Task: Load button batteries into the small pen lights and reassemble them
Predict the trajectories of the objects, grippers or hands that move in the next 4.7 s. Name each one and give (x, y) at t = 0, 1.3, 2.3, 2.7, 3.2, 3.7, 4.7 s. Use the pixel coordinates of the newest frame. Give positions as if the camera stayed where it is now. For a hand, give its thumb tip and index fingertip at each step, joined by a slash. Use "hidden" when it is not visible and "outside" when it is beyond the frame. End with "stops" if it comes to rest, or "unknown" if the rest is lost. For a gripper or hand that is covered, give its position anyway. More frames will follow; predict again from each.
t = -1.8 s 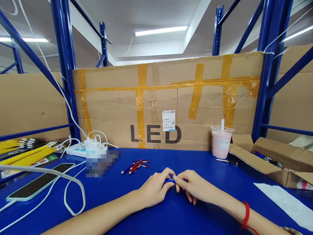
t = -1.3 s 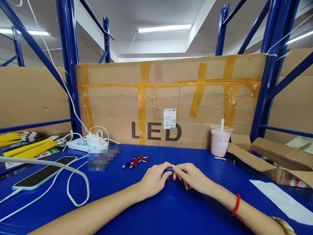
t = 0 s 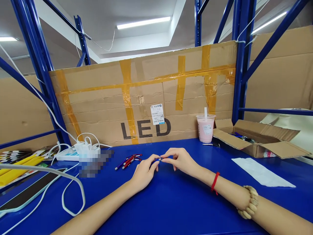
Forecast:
blue pen light barrel: (156, 160) (159, 162) (162, 165) (161, 164) (160, 162) (158, 160) (160, 163)
left hand: (158, 161)/(161, 163) (159, 163)/(165, 161) (162, 166)/(166, 167) (162, 167)/(166, 168) (160, 163)/(165, 164) (160, 162)/(165, 160) (160, 164)/(164, 163)
right hand: (162, 160)/(160, 160) (161, 161)/(164, 166) (164, 165)/(167, 163) (163, 164)/(165, 163) (162, 160)/(163, 161) (161, 160)/(163, 160) (161, 162)/(165, 163)

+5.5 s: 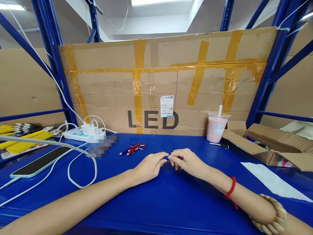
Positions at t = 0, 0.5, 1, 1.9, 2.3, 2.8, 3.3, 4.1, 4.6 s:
blue pen light barrel: (166, 158) (165, 154) (163, 150) (164, 153) (166, 156) (167, 158) (166, 158) (165, 155) (166, 154)
left hand: (166, 159)/(171, 162) (166, 156)/(172, 152) (164, 152)/(169, 149) (165, 155)/(168, 156) (166, 158)/(168, 158) (167, 160)/(167, 162) (165, 160)/(165, 163) (167, 158)/(168, 158) (168, 158)/(172, 152)
right hand: (167, 154)/(173, 165) (164, 147)/(172, 162) (169, 147)/(173, 150) (170, 152)/(170, 152) (170, 155)/(172, 154) (170, 160)/(173, 159) (169, 158)/(171, 159) (168, 152)/(170, 156) (168, 152)/(171, 157)

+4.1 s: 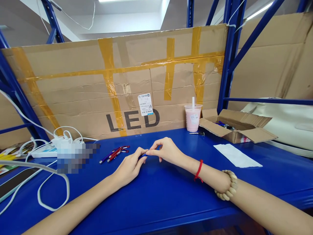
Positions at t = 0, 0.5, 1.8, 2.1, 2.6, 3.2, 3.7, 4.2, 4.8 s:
blue pen light barrel: (143, 155) (144, 153) (142, 153) (143, 152) (144, 154) (144, 160) (144, 157) (143, 154) (133, 147)
left hand: (145, 157)/(147, 156) (146, 157)/(151, 150) (142, 155)/(147, 152) (142, 155)/(147, 151) (143, 157)/(148, 156) (145, 162)/(145, 163) (144, 159)/(146, 160) (144, 156)/(149, 154) (134, 145)/(137, 150)
right hand: (144, 152)/(149, 154) (145, 151)/(150, 155) (146, 154)/(148, 155) (147, 152)/(149, 153) (147, 154)/(149, 154) (147, 159)/(151, 159) (146, 157)/(149, 158) (145, 153)/(148, 155) (143, 163)/(142, 158)

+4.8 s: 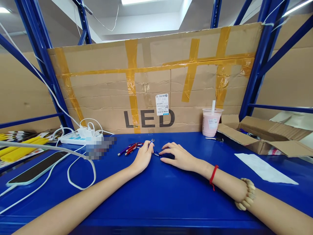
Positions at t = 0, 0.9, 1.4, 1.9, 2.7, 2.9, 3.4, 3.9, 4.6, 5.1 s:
blue pen light barrel: (151, 144) (152, 146) (153, 148) (153, 148) (153, 149) (153, 148) (154, 146) (160, 146) (158, 145) (158, 148)
dark blue pen tip section: (162, 155) (166, 155) (166, 154) (165, 154) (166, 158) (166, 156) (168, 148) stops
left hand: (153, 142)/(154, 147) (159, 148)/(155, 150) (162, 148)/(156, 151) (163, 149)/(156, 152) (164, 149)/(156, 152) (163, 148)/(155, 152) (161, 145)/(157, 149) (163, 148)/(164, 158) (161, 147)/(162, 155) (161, 150)/(163, 150)
right hand: (161, 160)/(158, 156) (163, 156)/(163, 156) (164, 156)/(161, 151) (163, 155)/(160, 154) (161, 160)/(160, 161) (162, 157)/(162, 161) (164, 148)/(164, 151) (164, 147)/(161, 144) (163, 147)/(158, 146) (165, 149)/(159, 142)

